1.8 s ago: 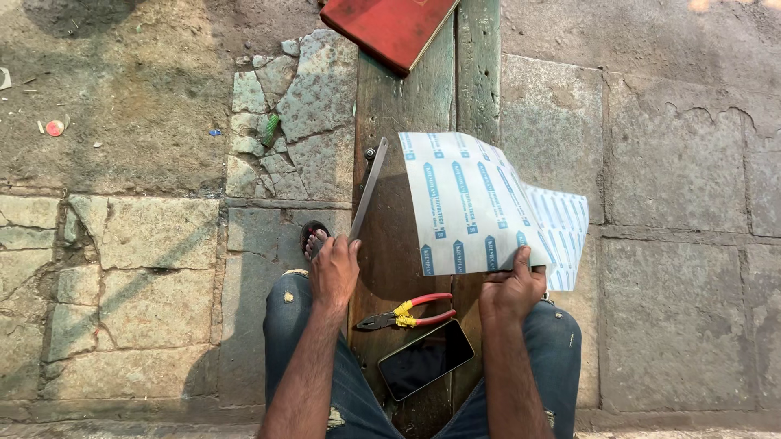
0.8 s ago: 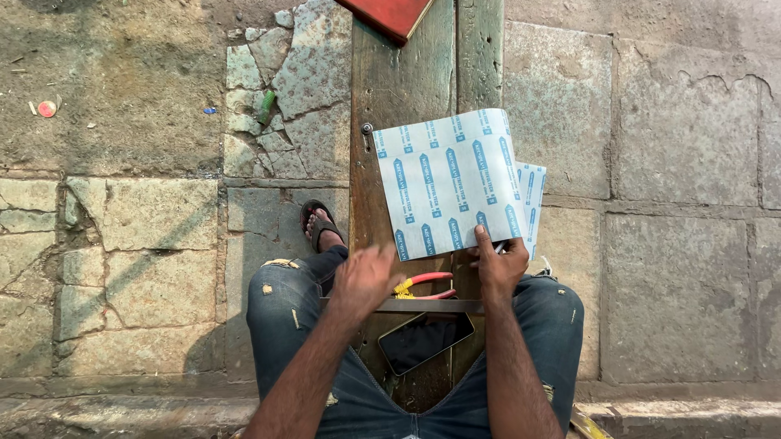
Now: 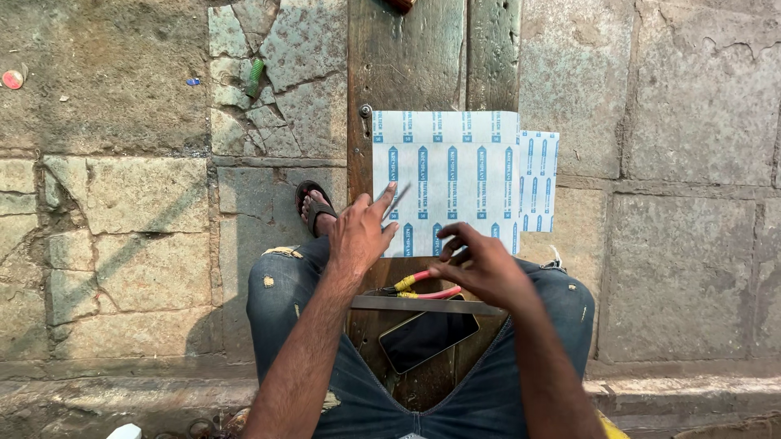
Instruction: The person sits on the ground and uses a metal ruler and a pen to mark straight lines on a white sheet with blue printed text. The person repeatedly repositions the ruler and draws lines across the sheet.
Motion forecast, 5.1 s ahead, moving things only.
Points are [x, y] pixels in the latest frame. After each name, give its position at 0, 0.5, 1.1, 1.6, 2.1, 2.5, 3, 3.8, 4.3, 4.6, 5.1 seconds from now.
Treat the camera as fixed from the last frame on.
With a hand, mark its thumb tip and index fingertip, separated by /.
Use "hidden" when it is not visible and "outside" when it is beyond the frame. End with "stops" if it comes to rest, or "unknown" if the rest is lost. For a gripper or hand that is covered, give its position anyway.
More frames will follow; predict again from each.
translucent pen: hidden hidden [454, 210] [463, 211] [463, 212] [460, 214] [470, 212] [409, 193] [408, 191] [421, 196] [419, 210]
left hand: [396, 230]/[390, 188] [392, 233]/[377, 187] [385, 173]/[387, 165] [397, 185]/[377, 161] [380, 195]/[388, 171] [392, 187]/[387, 165] [389, 183]/[386, 161] [383, 176]/[384, 155] stops
right hand: [429, 274]/[437, 240] [417, 219]/[406, 202] [444, 207]/[450, 200] [449, 209]/[457, 200] [448, 209]/[456, 200] [449, 213]/[452, 207] [464, 203]/[467, 197] [392, 190]/[393, 171] [391, 189]/[391, 169] [403, 182]/[404, 171] [403, 190]/[405, 194]

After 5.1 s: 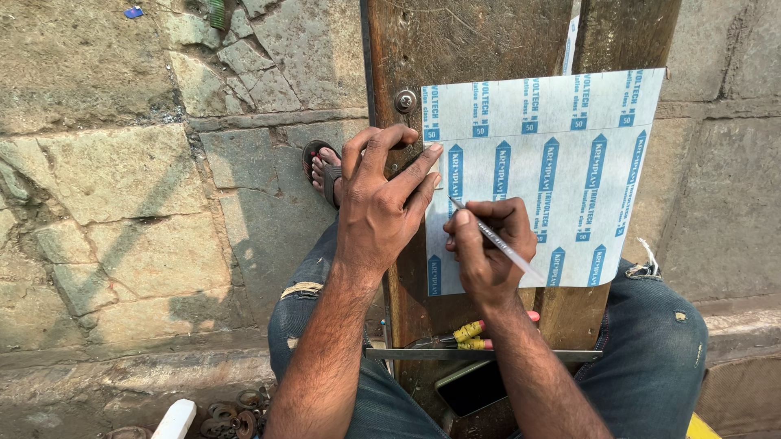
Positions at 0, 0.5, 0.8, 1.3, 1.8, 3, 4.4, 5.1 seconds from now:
white sheet with blue print: [537, 180] [537, 180] [537, 180] [537, 180] [537, 180] [537, 180] [537, 180] [520, 189]
translucent pen: [494, 239] [476, 255] [478, 254] [472, 253] [472, 234] [464, 227] [462, 244] [525, 230]
small white template strip: [434, 166] [434, 166] [435, 166] [435, 167] [434, 168] [433, 168] [434, 165] [421, 178]
left hand: [440, 183]/[438, 149] [440, 186]/[438, 152] [439, 184]/[437, 152] [440, 187]/[438, 152] [437, 187]/[438, 152] [435, 192]/[439, 152] [435, 188]/[437, 150] [427, 200]/[429, 165]
right hand: [470, 208]/[470, 208] [454, 216]/[467, 227] [454, 215]/[467, 223] [446, 215]/[461, 225] [452, 199]/[465, 193] [447, 199]/[464, 190] [439, 208]/[454, 222] [491, 229]/[516, 182]

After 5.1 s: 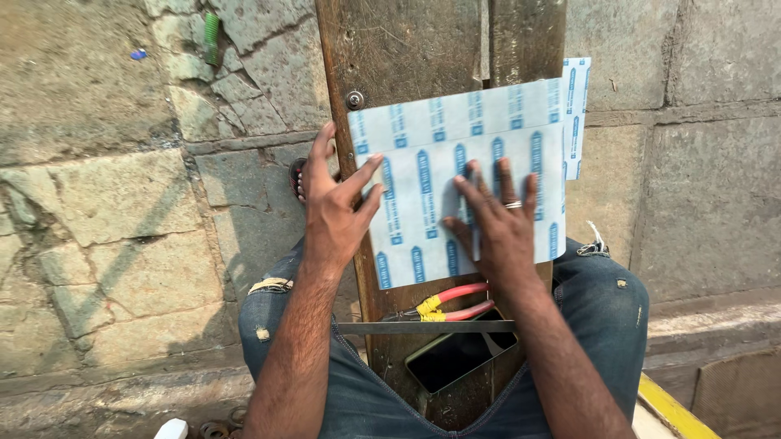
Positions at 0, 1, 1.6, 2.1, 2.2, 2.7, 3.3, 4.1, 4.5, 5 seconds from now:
translucent pen: [473, 216] [486, 190] [493, 192] [489, 191] [487, 192] [487, 193] [486, 192] [508, 217] stops
small white template strip: [375, 173] [226, 185] [458, 152] [462, 156] stops
left hand: [383, 192]/[379, 160] [233, 193]/[221, 174] [456, 173]/[458, 152] [463, 173]/[463, 152] stops
right hand: [445, 217]/[461, 174] [463, 192]/[471, 164] [468, 189]/[483, 161] [477, 181]/[477, 162] [477, 181]/[475, 162] [474, 184]/[474, 163] [473, 183]/[473, 164] [497, 192]/[498, 184] [492, 189]/[494, 185] [490, 191]/[490, 192]

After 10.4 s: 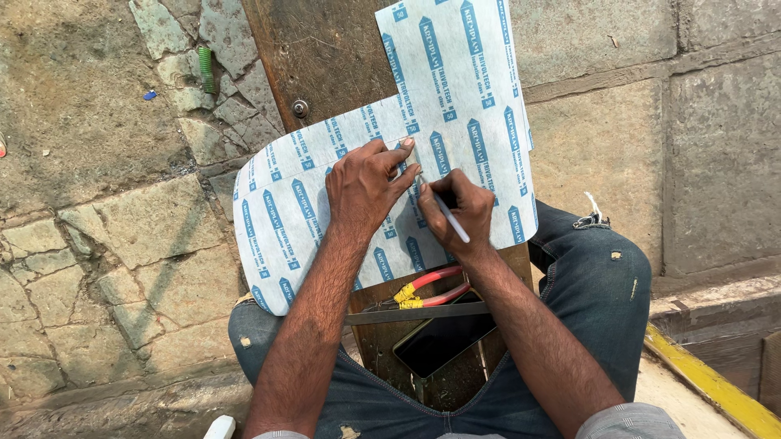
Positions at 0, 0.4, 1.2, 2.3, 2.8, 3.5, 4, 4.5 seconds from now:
white sheet with blue print: [406, 180] [405, 158] [397, 91] [408, 97] [407, 102] [412, 100] [395, 83] [397, 76]
translucent pen: [444, 210] [464, 168] [447, 19] [456, 109] [462, 130] [453, 158] [438, 110] [433, 104]
small white template strip: [410, 156] [380, 147] [350, 128] [361, 186] [364, 212] [369, 237] [373, 219] [378, 216]
left hand: [414, 168]/[405, 152] [387, 162]/[377, 140] [357, 147]/[344, 122] [365, 192]/[355, 182] [365, 215]/[356, 209] [373, 243]/[364, 236] [376, 221]/[367, 209] [381, 214]/[371, 205]
right hand: [424, 184]/[435, 191] [432, 169]/[470, 119] [415, 25]/outside [422, 145]/[434, 76] [429, 158]/[438, 95] [429, 204]/[428, 133] [413, 151]/[409, 79] [414, 145]/[400, 74]

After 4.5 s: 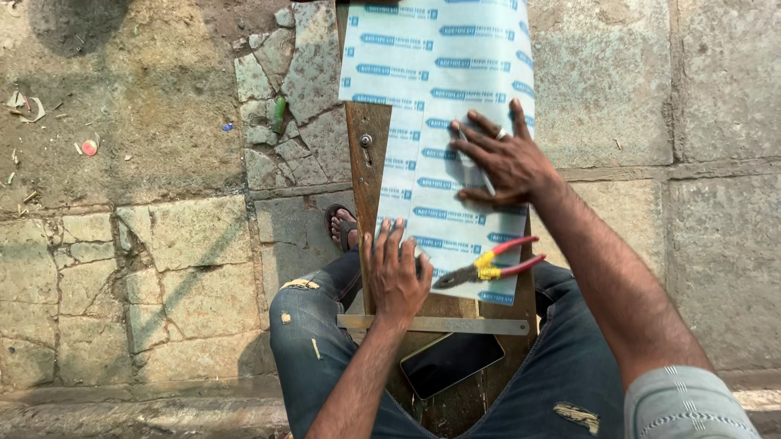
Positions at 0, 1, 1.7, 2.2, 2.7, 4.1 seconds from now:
white sheet with blue print: [451, 140] [449, 167] [462, 174] stops
metal ruler: [433, 324] [433, 324] [457, 344] [446, 218] [439, 219] [445, 205]
translucent pen: [478, 165] [500, 229] [494, 367] [473, 259] [498, 278] [457, 283]
small white template strip: [417, 254] hidden hidden hidden hidden [399, 251]
pliers with red and yellow handles: [486, 267] [486, 267] [486, 267] [486, 267] [501, 283] [510, 312]
left hand: [421, 252]/[413, 243] [422, 260]/[424, 242] [416, 255]/[422, 230] [409, 251]/[416, 220] [443, 259]/[433, 210] [444, 244]/[448, 150]
right hand: [459, 196]/[454, 140] [473, 235]/[475, 206] [491, 357]/[469, 331] [445, 248]/[458, 232] [475, 293]/[478, 255] [444, 289]/[449, 254]

